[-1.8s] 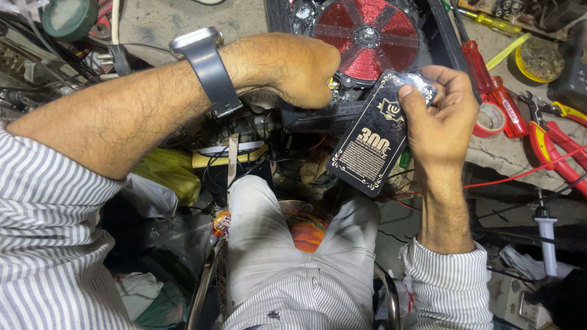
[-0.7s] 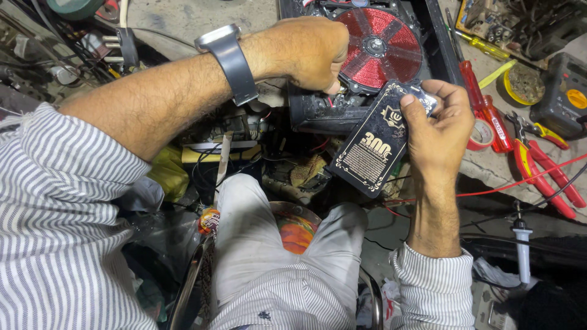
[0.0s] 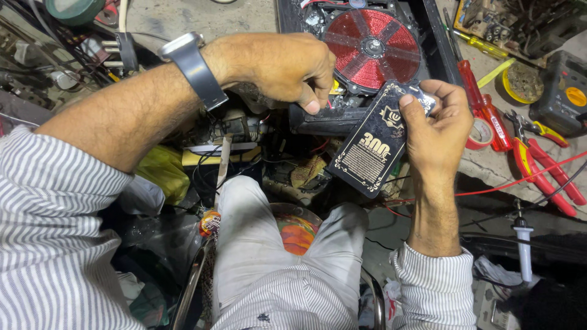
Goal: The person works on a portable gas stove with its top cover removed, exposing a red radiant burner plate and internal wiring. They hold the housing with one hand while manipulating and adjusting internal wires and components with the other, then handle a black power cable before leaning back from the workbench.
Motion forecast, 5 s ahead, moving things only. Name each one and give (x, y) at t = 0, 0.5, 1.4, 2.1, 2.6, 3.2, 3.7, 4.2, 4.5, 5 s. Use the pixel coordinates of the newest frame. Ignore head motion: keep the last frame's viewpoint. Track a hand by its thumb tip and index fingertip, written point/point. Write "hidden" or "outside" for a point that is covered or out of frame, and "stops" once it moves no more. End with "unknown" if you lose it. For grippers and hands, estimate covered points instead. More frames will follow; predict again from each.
open black cooktop with red coil: (369, 39) (369, 39) (197, 30) outside outside outside outside outside outside outside
black card with gold 300 print: (382, 138) (376, 155) (218, 246) (86, 135) (215, 97) (335, 124) (339, 74) (242, 4) (243, 18) (185, 65)
left hand: (325, 122)/(335, 111) (261, 34)/(235, 59) (82, 141)/(125, 172) outside (117, 40)/(144, 77) (247, 70)/(263, 106) (250, 26)/(265, 66) outside/(171, 2) outside/(165, 11) outside/(91, 40)
right hand: (408, 102)/(423, 89) (410, 113)/(434, 91) (207, 189)/(247, 148) (71, 38)/(94, 6) (201, 33)/(213, 21) (329, 49)/(343, 37) outside outside outside outside

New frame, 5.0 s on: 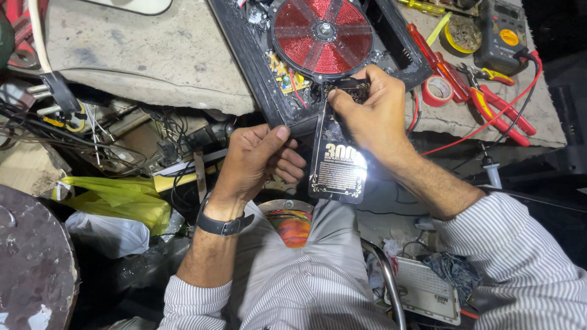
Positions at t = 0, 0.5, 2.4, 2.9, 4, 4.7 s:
open black cooktop with red coil: (318, 27) outside outside outside outside outside
black card with gold 300 print: (341, 141) (292, 108) (218, 90) (276, 10) (158, 41) outside
left hand: (281, 129)/(294, 143) (213, 94)/(235, 115) outside outside (60, 20)/outside (57, 53)/outside
right hand: (333, 91)/(345, 93) (277, 59)/(290, 50) (181, 34)/(202, 5) outside (142, 3)/outside outside

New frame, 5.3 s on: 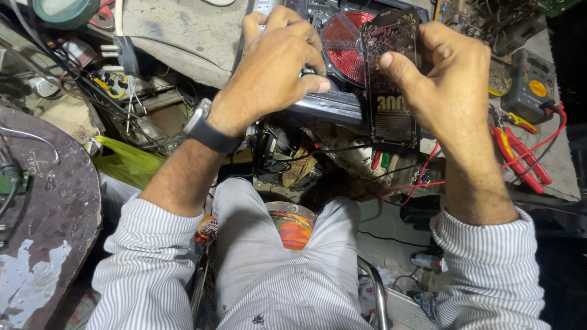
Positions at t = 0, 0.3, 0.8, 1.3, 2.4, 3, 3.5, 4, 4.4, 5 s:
black card with gold 300 print: (392, 82) (387, 104) (373, 115) (346, 107) (290, 78) (279, 83) (280, 77) (274, 73) (272, 72) (266, 65)
left hand: (324, 93)/(320, 77) (314, 91)/(305, 91) (313, 84)/(295, 85) (284, 67)/(266, 71) (231, 6)/(217, 12) (212, 33)/(202, 18) (214, 31)/(205, 18) (209, 7)/(202, 4) (196, 32)/(193, 21) (194, 22)/(186, 20)
right hand: (385, 58)/(399, 57) (382, 77)/(384, 65) (374, 90)/(377, 78) (346, 81)/(348, 69) (282, 49)/(289, 34) (269, 50)/(277, 36) (271, 46)/(280, 32) (264, 42)/(272, 26) (265, 40)/(269, 20) (257, 33)/(261, 13)

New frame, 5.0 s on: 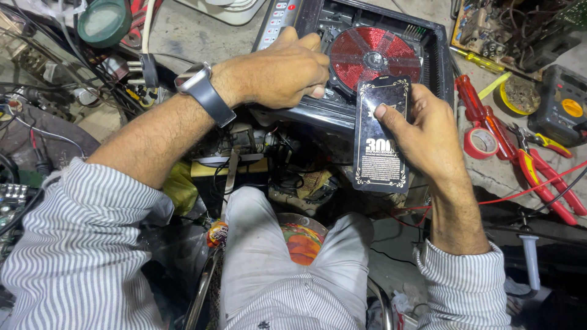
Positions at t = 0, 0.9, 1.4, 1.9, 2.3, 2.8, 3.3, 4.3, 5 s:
open black cooktop with red coil: (355, 57) (355, 57) (347, 68) (340, 94) (350, 126) (351, 125) (288, 97) stops
black card with gold 300 print: (382, 134) (377, 133) (355, 130) (329, 137) (335, 152) (346, 138) (394, 150) (372, 159) outside
left hand: (323, 97)/(313, 92) (318, 96)/(312, 88) (279, 60)/(273, 58) (262, 94)/(251, 71) (285, 135)/(262, 95) (275, 120)/(267, 93) (280, 108)/(270, 110) (331, 104)/(332, 101) (372, 126)/(399, 77)
right hand: (380, 109)/(383, 91) (371, 110)/(371, 95) (357, 108)/(364, 88) (330, 120)/(342, 96) (344, 129)/(356, 108) (355, 123)/(371, 107) (398, 120)/(403, 99) (376, 131)/(384, 103) (556, 117)/(552, 89)

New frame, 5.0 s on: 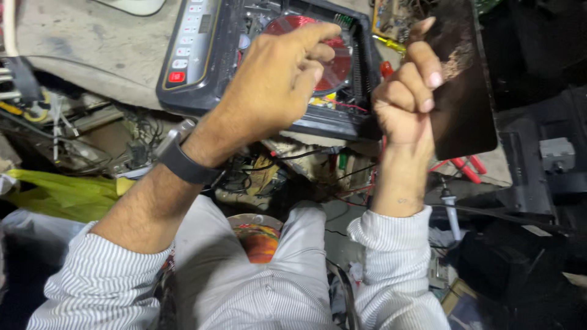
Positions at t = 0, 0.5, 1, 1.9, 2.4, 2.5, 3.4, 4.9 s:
black card with gold 300 print: (461, 78) (404, 47) (353, 18) (214, 84) (204, 90) (198, 84) (210, 82) outside
left hand: (318, 68)/(333, 26) (340, 84)/(345, 34) outside (180, 59)/(208, 39) (164, 90)/(195, 68) (152, 89)/(190, 56) (163, 81)/(181, 59) (213, 52)/(219, 48)
right hand: (435, 53)/(430, 32) (415, 16)/(398, 22) outside (248, 87)/(214, 55) (244, 107)/(218, 73) (239, 102)/(217, 67) (259, 111)/(229, 77) (335, 27)/(345, 18)

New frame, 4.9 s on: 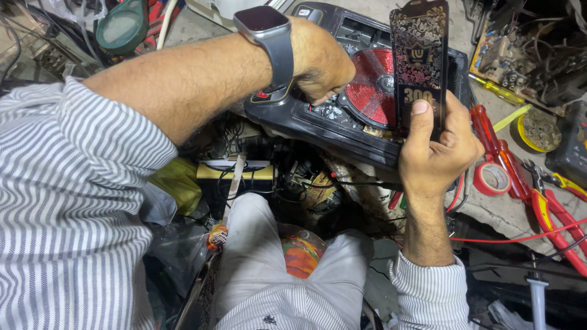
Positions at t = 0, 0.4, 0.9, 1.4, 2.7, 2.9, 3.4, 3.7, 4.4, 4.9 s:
open black cooktop with red coil: (365, 81) (365, 81) (365, 81) (365, 81) (337, 83) (337, 80) (338, 78) (338, 78) (345, 77) (369, 70)
black card with gold 300 print: (419, 70) (429, 69) (444, 69) (559, 129) (483, 154) (491, 163) (506, 95) (473, 71) (454, 85) (461, 92)
left hand: (311, 102)/(316, 97) (324, 82)/(311, 76) (264, 57)/(272, 29) (222, 111)/(212, 87) (236, 66)/(218, 38) (224, 85)/(193, 61) (376, 205)/(377, 191) (381, 193)/(383, 191) (342, 193)/(351, 192) (312, 158)/(317, 154)
right hand: (423, 101)/(436, 94) (428, 102)/(439, 96) (438, 103)/(456, 92) (542, 153)/(557, 142) (473, 189)/(476, 163) (479, 184)/(489, 167) (504, 107)/(511, 96) (480, 60)/(478, 54) (451, 96)/(465, 88) (458, 110)/(479, 102)

